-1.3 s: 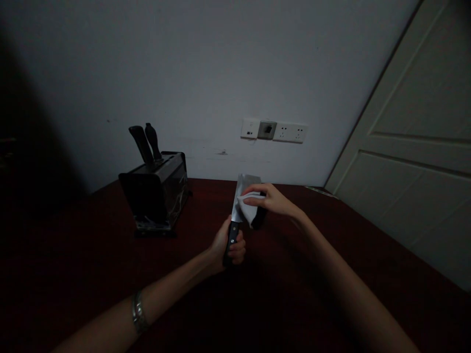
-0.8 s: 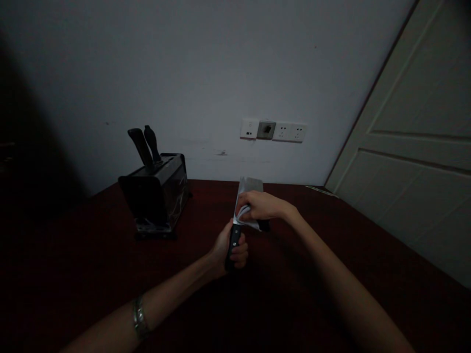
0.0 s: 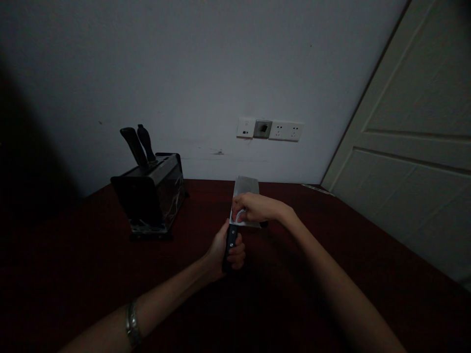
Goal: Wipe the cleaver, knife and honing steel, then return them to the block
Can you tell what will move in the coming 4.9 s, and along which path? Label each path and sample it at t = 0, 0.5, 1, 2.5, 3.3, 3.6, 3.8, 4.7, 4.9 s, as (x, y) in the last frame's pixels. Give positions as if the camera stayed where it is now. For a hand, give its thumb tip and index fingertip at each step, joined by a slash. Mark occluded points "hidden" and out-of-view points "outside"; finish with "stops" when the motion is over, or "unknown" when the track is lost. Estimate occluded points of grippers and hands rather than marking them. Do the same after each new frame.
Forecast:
steel cleaver with black handle: (244, 192) (243, 191) (242, 191) (243, 191) (250, 193) (245, 187) (245, 186) (245, 190) (256, 180)
white and black cloth: (247, 220) (247, 220) (242, 220) (251, 221) (256, 226) (251, 218) (258, 213) (261, 212) (262, 214)
left hand: (230, 221)/(236, 243) (229, 221)/(236, 242) (228, 220)/(235, 241) (230, 218)/(236, 241) (236, 225)/(242, 247) (232, 213)/(238, 232) (236, 205)/(241, 222) (236, 201)/(241, 221) (240, 203)/(245, 225)
right hand: (239, 220)/(233, 222) (237, 219)/(231, 220) (235, 219)/(230, 219) (239, 218)/(234, 217) (244, 224)/(237, 224) (241, 212)/(235, 212) (246, 204)/(240, 204) stops

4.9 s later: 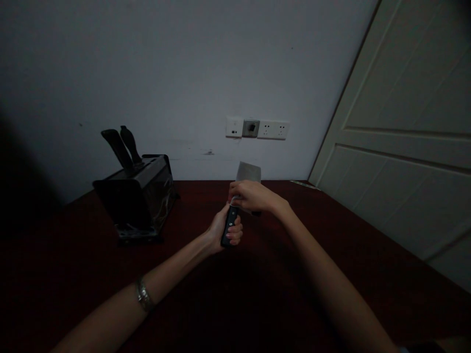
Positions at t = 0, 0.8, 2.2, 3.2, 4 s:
steel cleaver with black handle: (244, 178) (244, 178) (243, 189) (234, 193) (225, 189)
white and black cloth: (250, 211) (250, 210) (264, 183) (262, 185) (251, 206)
left hand: (230, 202)/(234, 223) (230, 201)/(235, 221) (234, 204)/(239, 215) (245, 215)/(235, 216) (238, 211)/(236, 216)
right hand: (236, 201)/(231, 203) (237, 200)/(232, 202) (257, 172)/(253, 171) (254, 173)/(250, 173) (239, 200)/(234, 202)

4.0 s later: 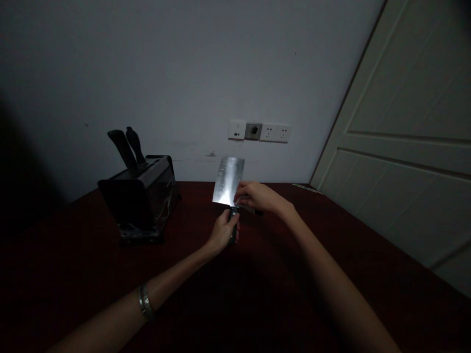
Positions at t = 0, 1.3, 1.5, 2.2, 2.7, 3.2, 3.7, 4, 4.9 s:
white and black cloth: (252, 209) (249, 213) (257, 212) (251, 215) (253, 215) (253, 215) (260, 209) (261, 211) (255, 245)
right hand: (241, 202)/(235, 204) (237, 205)/(234, 208) (241, 205)/(238, 207) (238, 206)/(235, 209) (240, 206)/(237, 209) (240, 206)/(237, 208) (250, 203)/(246, 204) (249, 207)/(246, 206) (250, 240)/(243, 213)

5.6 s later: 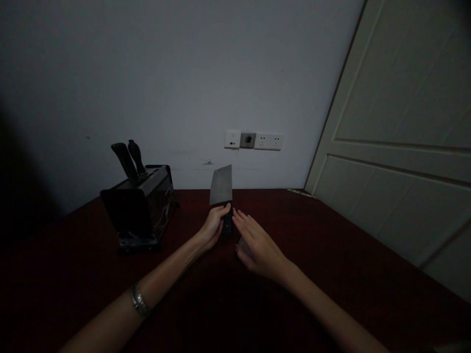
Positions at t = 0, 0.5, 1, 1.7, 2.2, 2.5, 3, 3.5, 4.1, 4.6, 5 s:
steel cleaver with black handle: (222, 195) (230, 199) (231, 200) (245, 185) (238, 180) (232, 178) (231, 181) (210, 169) (132, 123) (96, 122) (101, 128)
left hand: (233, 206)/(234, 211) (234, 207)/(240, 210) (236, 206)/(242, 210) (234, 170)/(237, 188) (234, 167)/(239, 159) (240, 165)/(245, 162) (238, 166)/(242, 168) (196, 174)/(208, 183) (205, 238)/(212, 233) stops
right hand: (242, 246)/(231, 219) (238, 237)/(231, 219) (236, 233)/(232, 217) (250, 181)/(246, 167) (246, 145)/(245, 144) (236, 141)/(235, 140) (229, 150)/(229, 145) (204, 124)/(211, 121) (106, 48)/(121, 51) (66, 50)/(78, 53) (74, 66)/(82, 64)

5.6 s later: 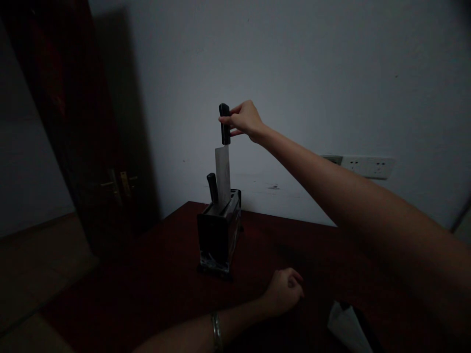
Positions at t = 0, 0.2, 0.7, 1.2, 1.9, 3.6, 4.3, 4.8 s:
steel cleaver with black handle: (222, 163) (224, 163) (223, 164) (222, 166) (224, 174) hidden (230, 192) (229, 193)
right hand: (219, 120)/(224, 116) (220, 121)/(224, 117) (219, 122)/(222, 118) (218, 127)/(221, 122) (220, 136)/(223, 136) unknown

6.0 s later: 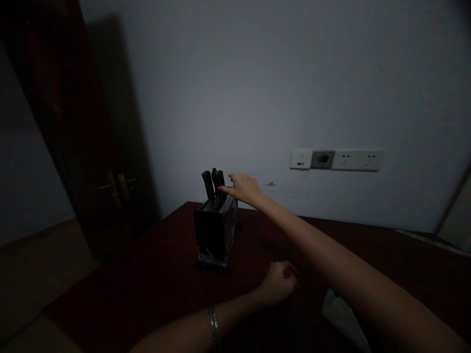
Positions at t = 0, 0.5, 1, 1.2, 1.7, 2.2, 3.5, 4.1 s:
black-handled honing steel: (215, 180) (215, 180) (215, 180) (215, 180) (215, 180) (217, 183) (215, 165) (215, 158)
left hand: (291, 280)/(300, 277) (291, 280)/(301, 279) (265, 252)/(284, 249) (218, 170)/(229, 164) (211, 173)/(221, 164) (213, 183)/(221, 180) (212, 165)/(218, 164) (212, 155)/(218, 155)

